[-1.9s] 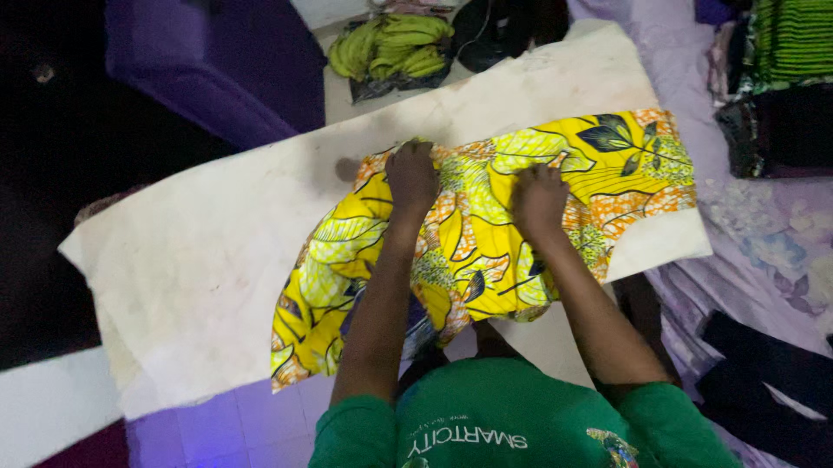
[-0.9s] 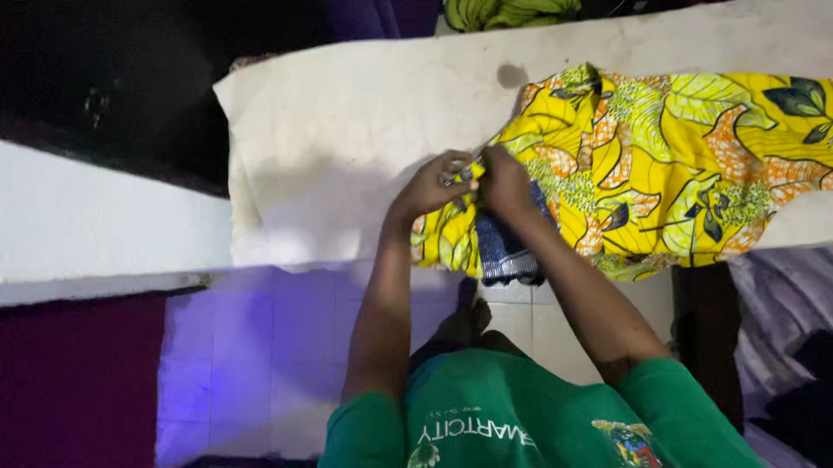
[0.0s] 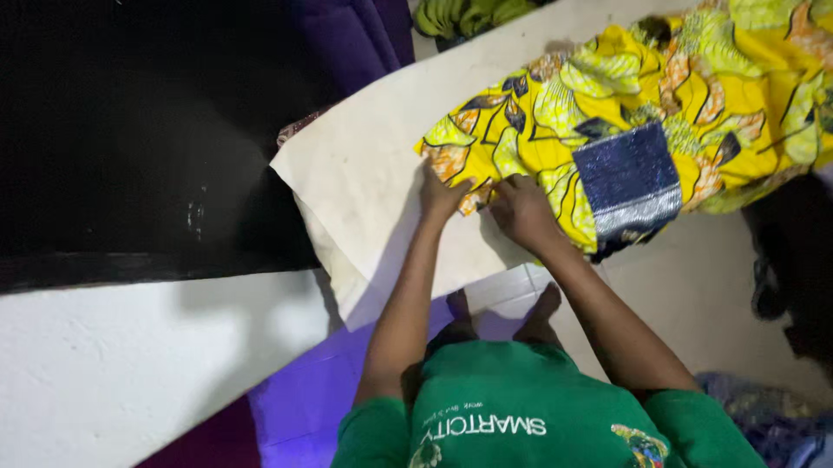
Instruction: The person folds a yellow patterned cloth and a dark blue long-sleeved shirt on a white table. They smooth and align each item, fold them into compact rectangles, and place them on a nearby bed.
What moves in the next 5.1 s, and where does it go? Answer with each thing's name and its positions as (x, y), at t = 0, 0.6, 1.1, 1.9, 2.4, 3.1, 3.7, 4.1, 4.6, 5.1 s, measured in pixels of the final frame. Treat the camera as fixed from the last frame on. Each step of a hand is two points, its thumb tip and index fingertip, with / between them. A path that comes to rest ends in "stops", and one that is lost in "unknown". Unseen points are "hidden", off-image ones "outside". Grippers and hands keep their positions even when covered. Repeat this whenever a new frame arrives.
yellow patterned shirt with blue pocket: (677, 110) (663, 129) (686, 121) (666, 129) (656, 122) (668, 99) (658, 106) (668, 102) (673, 110) (663, 115)
left hand: (471, 177)/(425, 152) (415, 165)/(383, 141) (454, 173)/(434, 144) (595, 61)/(584, 81) (586, 55)/(582, 44) (649, 5)/(644, 5) (576, 62)/(557, 60) (536, 103)/(527, 101) (494, 109)/(483, 112) (443, 150)/(444, 136)
right hand: (500, 203)/(498, 183) (461, 237)/(460, 225) (453, 221)/(460, 187) (566, 147)/(569, 135) (588, 110)/(589, 94) (605, 84)/(641, 57) (592, 99)/(608, 66) (557, 131)/(569, 98) (492, 189)/(500, 152) (438, 227)/(448, 193)

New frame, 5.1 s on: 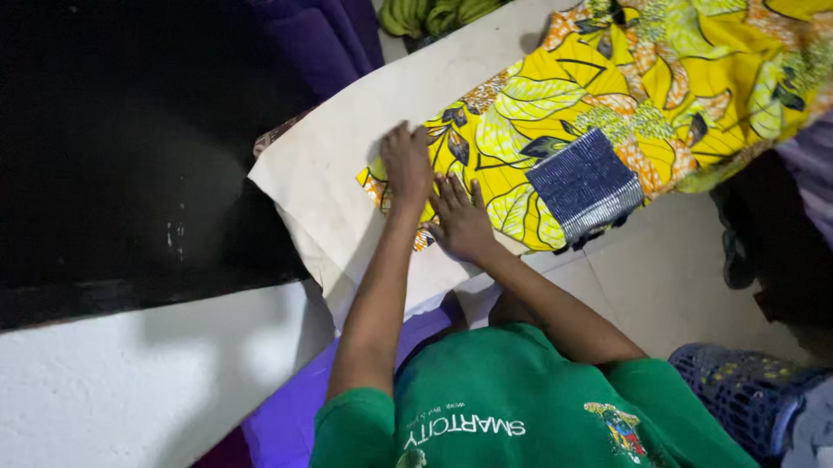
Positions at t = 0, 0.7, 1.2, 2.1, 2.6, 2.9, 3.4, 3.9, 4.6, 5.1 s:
yellow patterned shirt with blue pocket: (638, 85) (635, 92) (624, 86) (628, 86) (637, 77) (632, 73) (622, 73) (632, 84) (645, 83) (632, 84)
left hand: (423, 146)/(421, 132) (499, 201)/(489, 218) (529, 184)/(522, 182) (544, 222)/(534, 208) (558, 226)/(551, 215) (535, 245)/(529, 239) (521, 240)/(515, 242) (483, 168)/(470, 170) (425, 189)/(396, 186) (448, 145)/(436, 132)
right hand: (428, 224)/(433, 189) (521, 210)/(523, 209) (555, 178)/(546, 159) (575, 199)/(560, 170) (577, 203)/(561, 170) (581, 207)/(559, 169) (578, 193)/(556, 167) (570, 191)/(564, 183) (491, 207)/(494, 203) (480, 203)/(484, 199)

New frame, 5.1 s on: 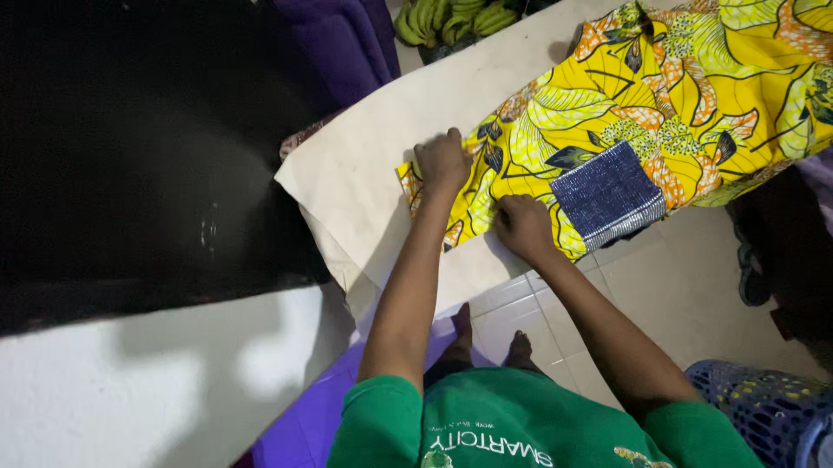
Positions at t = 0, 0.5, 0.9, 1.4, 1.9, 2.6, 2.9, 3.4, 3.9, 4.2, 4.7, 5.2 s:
yellow patterned shirt with blue pocket: (657, 104) (657, 103) (659, 106) (661, 106) (646, 117) (659, 92) (663, 85) (630, 87) (663, 71) (688, 63) (676, 80) (681, 80)
left hand: (467, 156)/(456, 143) (448, 139)/(428, 144) (404, 148)/(394, 142) (482, 185)/(459, 157) (464, 183)/(438, 149) (619, 176)/(596, 143) (617, 135)/(580, 114) outside outside outside (802, 122)/(801, 109) (786, 151)/(789, 126)
right hand: (498, 216)/(502, 212) (476, 224)/(480, 209) (400, 246)/(402, 206) (481, 162)/(484, 128) (485, 231)/(493, 196) (642, 140)/(667, 104) (682, 141)/(683, 125) (813, 103)/(831, 109) outside outside outside outside

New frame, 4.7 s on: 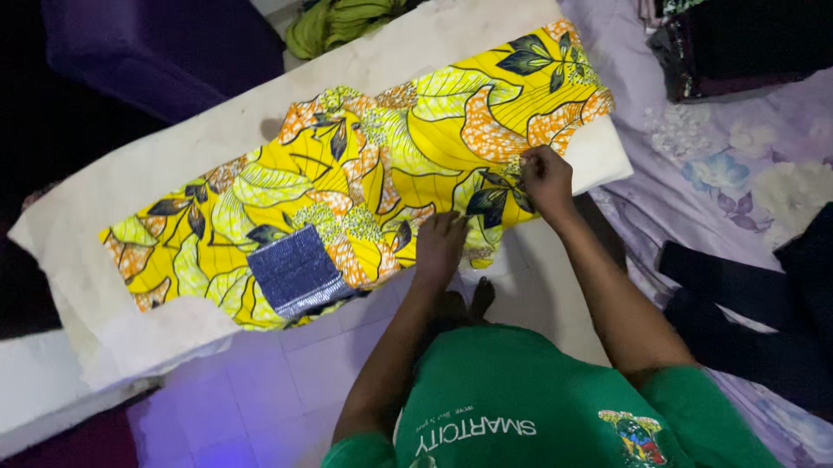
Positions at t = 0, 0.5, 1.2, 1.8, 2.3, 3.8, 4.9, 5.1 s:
yellow patterned shirt with blue pocket: (364, 182) (366, 183) (364, 187) (362, 177) (376, 169) (366, 176) (368, 192) (364, 194)
left hand: (467, 228)/(465, 217) (461, 251)/(460, 230) (486, 201)/(474, 204) (568, 74)/(574, 33) (619, 80)/(607, 70) (453, 89)/(443, 65) (455, 259)/(460, 250) (451, 260)/(456, 251)
right hand: (525, 160)/(528, 158) (547, 172)/(558, 165) (533, 165)/(533, 148) (560, 151)/(566, 167) (569, 193)/(569, 194) (450, 183)/(452, 147) (538, 212)/(538, 202) (530, 209)/(534, 201)

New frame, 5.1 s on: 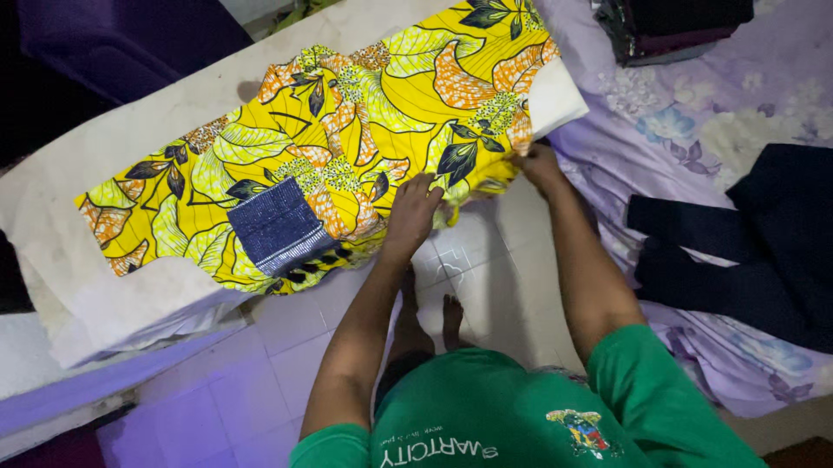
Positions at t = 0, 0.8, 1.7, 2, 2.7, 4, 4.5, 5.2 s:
yellow patterned shirt with blue pocket: (345, 146) (356, 132) (356, 131) (352, 127) (371, 124) (369, 131) (364, 142) (347, 149)
left hand: (433, 202)/(437, 193) (425, 198)/(427, 184) (412, 207)/(417, 195) (406, 218)/(407, 203) (312, 204)/(286, 196) (236, 220)/(208, 222) (221, 201)/(208, 196) (246, 200)/(222, 172)
right hand: (508, 158)/(511, 152) (457, 161)/(447, 140) (460, 158)/(454, 136) (435, 169)/(420, 144) (365, 211)/(352, 176) (242, 281)/(233, 242) (250, 192)/(249, 194) (271, 206)/(273, 176)

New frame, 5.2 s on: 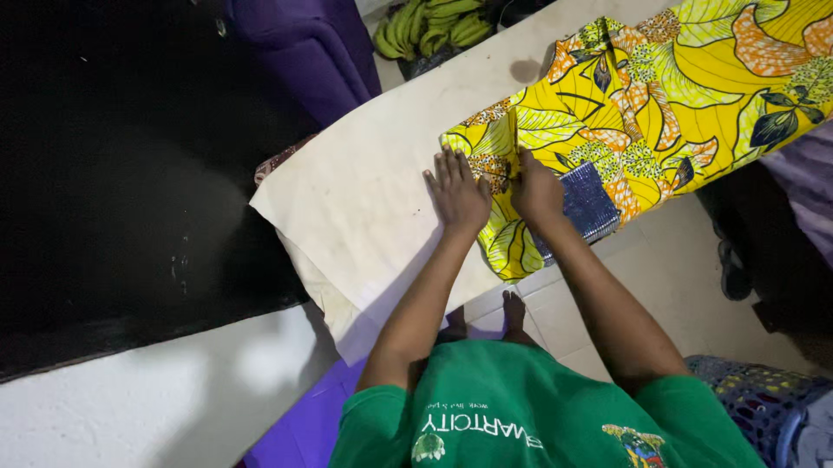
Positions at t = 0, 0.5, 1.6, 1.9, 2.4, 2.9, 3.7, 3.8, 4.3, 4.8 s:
yellow patterned shirt with blue pocket: (631, 117) (625, 118) (595, 126) (607, 107) (602, 99) (600, 94) (601, 101) (615, 92) (607, 92) (609, 98)
left hand: (484, 179)/(459, 151) (470, 157)/(461, 128) (472, 172)/(460, 139) (466, 158)/(441, 127) (673, 117)/(668, 79) (721, 54)/(702, 15) outside outside (677, 22)/outside outside
right hand: (512, 184)/(519, 152) (471, 207)/(472, 188) (440, 247)/(459, 207) (447, 266)/(464, 222) (645, 148)/(664, 117) (735, 86)/(765, 54) outside outside (743, 70)/(746, 46) (768, 55)/(787, 46)

